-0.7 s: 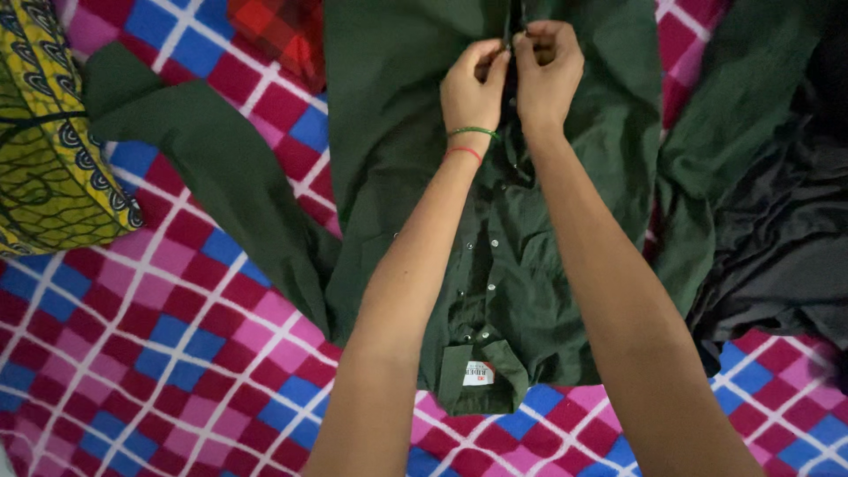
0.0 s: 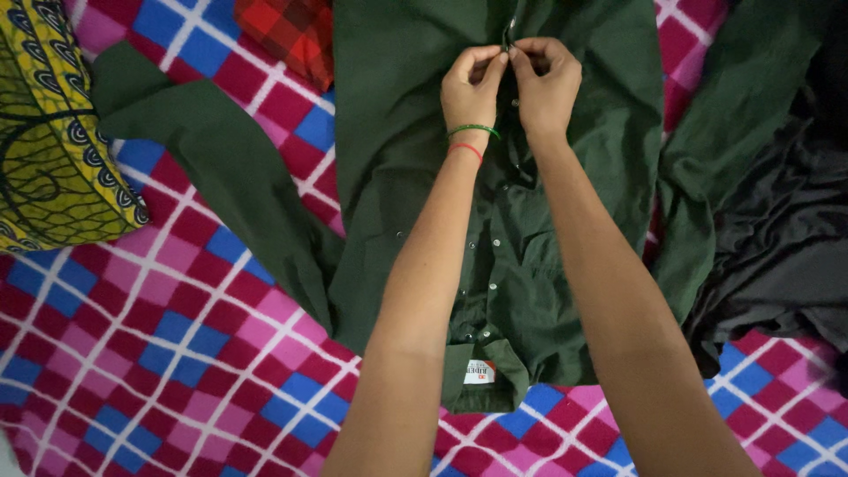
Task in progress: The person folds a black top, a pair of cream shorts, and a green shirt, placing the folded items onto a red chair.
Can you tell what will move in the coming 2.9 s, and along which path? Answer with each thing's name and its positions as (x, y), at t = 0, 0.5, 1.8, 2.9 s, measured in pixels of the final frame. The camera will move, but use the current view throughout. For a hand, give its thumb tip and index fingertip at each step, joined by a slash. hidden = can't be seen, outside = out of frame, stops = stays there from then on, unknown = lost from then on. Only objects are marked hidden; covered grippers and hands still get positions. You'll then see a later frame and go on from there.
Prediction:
left hand: (502, 56)/(501, 49) (501, 53)/(499, 47) (502, 65)/(503, 35) (500, 110)/(496, 98)
right hand: (516, 48)/(519, 47) (516, 58)/(513, 49) (525, 62)/(531, 42) (530, 97)/(535, 96)

